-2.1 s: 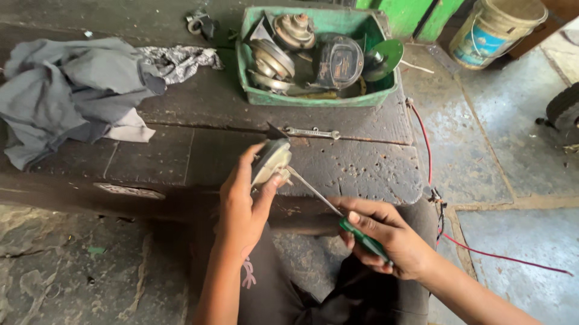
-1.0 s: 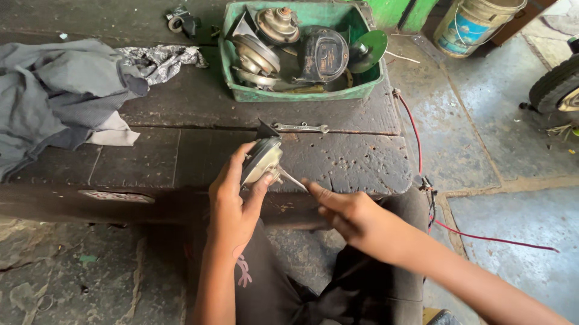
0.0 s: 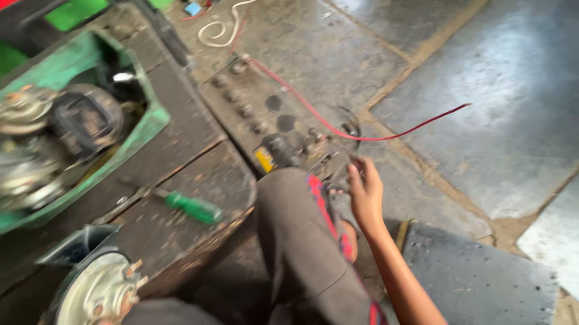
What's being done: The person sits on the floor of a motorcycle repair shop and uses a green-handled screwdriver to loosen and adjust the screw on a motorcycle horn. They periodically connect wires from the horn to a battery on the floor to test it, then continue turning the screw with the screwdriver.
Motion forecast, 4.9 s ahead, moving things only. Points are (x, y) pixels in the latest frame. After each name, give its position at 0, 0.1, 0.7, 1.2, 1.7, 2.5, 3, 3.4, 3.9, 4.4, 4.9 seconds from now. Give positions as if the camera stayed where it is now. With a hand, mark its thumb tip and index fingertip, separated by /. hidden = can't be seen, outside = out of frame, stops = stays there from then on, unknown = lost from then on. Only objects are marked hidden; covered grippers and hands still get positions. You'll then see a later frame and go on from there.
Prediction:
silver and black motorcycle horn: (98, 284) (135, 252) (268, 102) (293, 119) (301, 123) (301, 122) (304, 122) (334, 106) (218, 231) (128, 243) (105, 254)
green-handled screwdriver: (170, 198) (170, 198) (170, 198) (170, 198) (170, 198) (170, 198) (170, 198) (170, 198) (170, 198) (177, 188) (240, 249)
long red wire: (348, 137) (348, 137) (344, 134) (340, 124) (383, 134) (381, 131) (386, 136) (349, 137) (304, 173) stops
left hand: (87, 274)/(45, 260) (122, 230)/(80, 213) (265, 107)/(256, 86) (293, 120)/(279, 114) (302, 132)/(287, 117) (303, 132)/(287, 119) (304, 133)/(291, 117) (332, 116)/(313, 102) (199, 251)/(207, 220) (119, 263)/(106, 236) (116, 263)/(91, 232)
right hand: (352, 168)/(352, 160) (367, 172)/(362, 175) (433, 96)/(432, 95) (342, 139)/(348, 142) (324, 136)/(337, 143) (321, 135)/(334, 143) (330, 128)/(340, 138) (395, 160)/(390, 144) (421, 132)/(419, 119) (232, 171)/(237, 156) (299, 236)/(288, 208)

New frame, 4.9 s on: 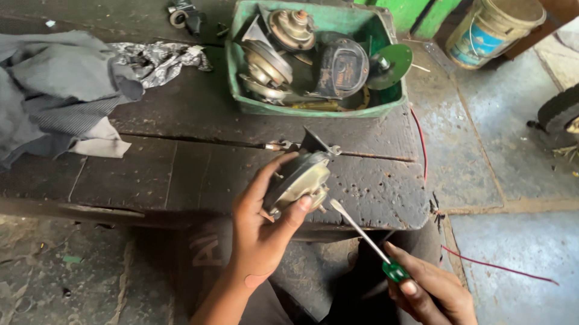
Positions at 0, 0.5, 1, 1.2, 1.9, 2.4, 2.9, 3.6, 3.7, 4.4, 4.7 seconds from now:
green-handled screwdriver: (386, 262) (373, 260) (373, 260) (379, 261) (382, 258) (383, 257) (383, 257) (383, 258) (383, 258) (389, 263) (381, 259)
left hand: (308, 197)/(297, 157) (298, 199)/(287, 160) (298, 199)/(287, 161) (300, 200)/(291, 162) (306, 200)/(292, 170) (306, 199)/(288, 173) (304, 199)/(285, 173) (304, 200)/(286, 174) (305, 200)/(286, 175) (307, 199)/(289, 172) (306, 195)/(287, 169)
right hand: (402, 283)/(392, 251) (383, 286)/(372, 251) (378, 286)/(369, 250) (385, 288)/(376, 252) (380, 284)/(373, 246) (380, 282)/(373, 243) (377, 282)/(370, 243) (378, 283)/(371, 243) (377, 284)/(371, 242) (383, 292)/(377, 257) (382, 276)/(363, 247)

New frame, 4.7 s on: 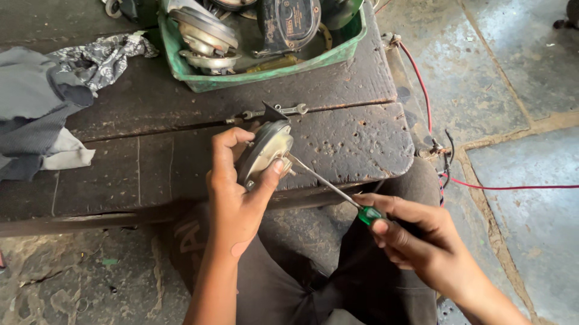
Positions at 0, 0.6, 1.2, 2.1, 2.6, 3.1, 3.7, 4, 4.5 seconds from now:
green-handled screwdriver: (360, 209) (369, 195) (359, 213) (360, 212) (359, 217) (362, 214) (354, 207) (359, 219) (360, 216)
left hand: (280, 160)/(253, 137) (281, 162)/(253, 138) (284, 161)/(255, 137) (288, 166)/(262, 141) (283, 167)/(256, 143) (280, 168)/(251, 142) (283, 167)/(267, 130) (288, 168)/(271, 124) (281, 164)/(267, 124)
right hand: (378, 225)/(357, 200) (386, 214)/(367, 192) (371, 237)/(356, 197) (379, 234)/(360, 208) (375, 238)/(355, 212) (378, 229)/(351, 205) (363, 238)/(346, 190) (361, 239)/(337, 194) (358, 224)/(328, 194)

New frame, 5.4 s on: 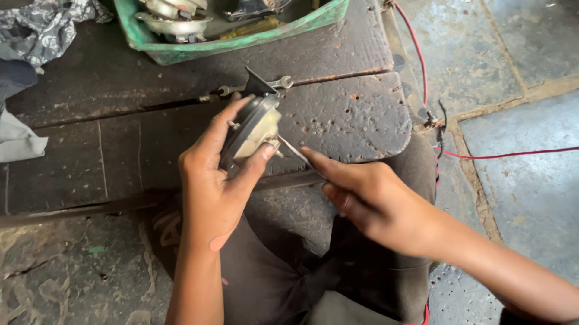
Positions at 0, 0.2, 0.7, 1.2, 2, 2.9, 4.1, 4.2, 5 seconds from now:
silver and black motorcycle horn: (251, 129) (257, 127) (230, 123) (442, 77) (406, 105) (418, 108) (414, 103) (412, 104) (494, 97)
green-handled screwdriver: (330, 182) (344, 190) (324, 71) (303, 43) stops
long red wire: (442, 151) (442, 151) (442, 151) (442, 151) (406, 116) (440, 121) (437, 121) (439, 122) (435, 134)
left hand: (272, 146)/(252, 98) (272, 146)/(251, 96) (241, 135)/(211, 100) (434, 94)/(442, 45) (406, 110)/(399, 89) (413, 124)/(410, 97) (409, 116)/(405, 92) (407, 118)/(405, 92) (457, 123)/(457, 76)
right hand: (336, 212)/(309, 152) (334, 206)/(307, 149) (320, 104)/(320, 34) (456, 148)/(458, 141) (478, 118)/(471, 123) (417, 133)/(435, 148) (415, 129)/(433, 142) (416, 128)/(433, 142) (456, 200)/(472, 196)

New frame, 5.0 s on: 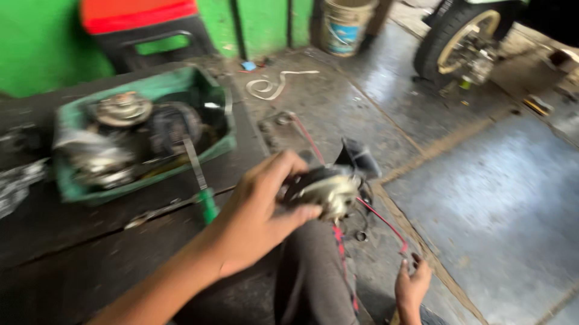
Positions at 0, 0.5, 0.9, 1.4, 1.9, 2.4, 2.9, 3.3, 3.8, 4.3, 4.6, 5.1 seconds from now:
silver and black motorcycle horn: (326, 190) (223, 319) outside (15, 194) (49, 205) (44, 220) (63, 218) (67, 215) (73, 214) (70, 215) (76, 214) (79, 215)
green-handled screwdriver: (204, 190) (204, 190) (204, 190) (204, 190) (208, 169) (175, 199) (172, 206) (175, 209) (169, 209) (168, 205) stops
long red wire: (364, 203) (320, 158) stops
left hand: (311, 211)/(299, 181) outside outside outside (38, 215)/(27, 187) (7, 227)/(12, 200) (38, 218)/(47, 194) (40, 216)/(49, 193) (46, 211)/(57, 192) (43, 210)/(53, 193) (52, 207)/(64, 191) (57, 206)/(67, 192)
right hand: (403, 258)/(415, 250) (371, 240)/(367, 232) (425, 251)/(421, 238) (247, 189)/(263, 176) (266, 182)/(244, 180) (205, 200)/(187, 186) (205, 213)/(187, 192) (208, 215)/(190, 194) (202, 215)/(181, 193) (208, 208)/(180, 187) (207, 209)/(177, 190) (209, 208)/(176, 191)

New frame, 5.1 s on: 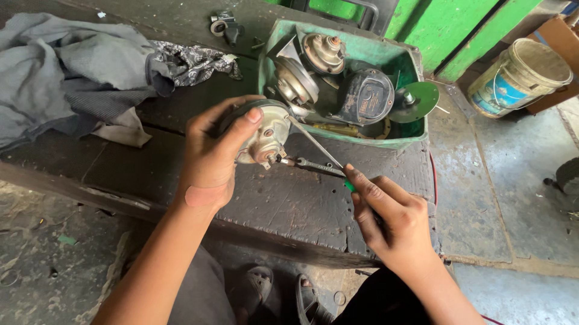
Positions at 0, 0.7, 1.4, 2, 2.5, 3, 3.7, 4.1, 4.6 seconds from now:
green-handled screwdriver: (347, 176) (344, 183) (338, 187) (340, 188) (343, 189) (346, 188) (339, 193) (340, 196) (340, 198)
left hand: (256, 115)/(261, 106) (263, 123)/(267, 107) (262, 120)/(267, 104) (263, 115)/(266, 103) (269, 120)/(273, 106) (271, 121)/(274, 105) (279, 131)/(279, 115) (275, 135)/(273, 121) (261, 134)/(266, 117)
right hand: (358, 198)/(348, 166) (354, 203)/(342, 178) (348, 202)/(334, 180) (352, 203)/(335, 172) (357, 204)/(337, 172) (365, 201)/(341, 173) (339, 217)/(334, 175) (347, 234)/(328, 183) (343, 216)/(329, 180)

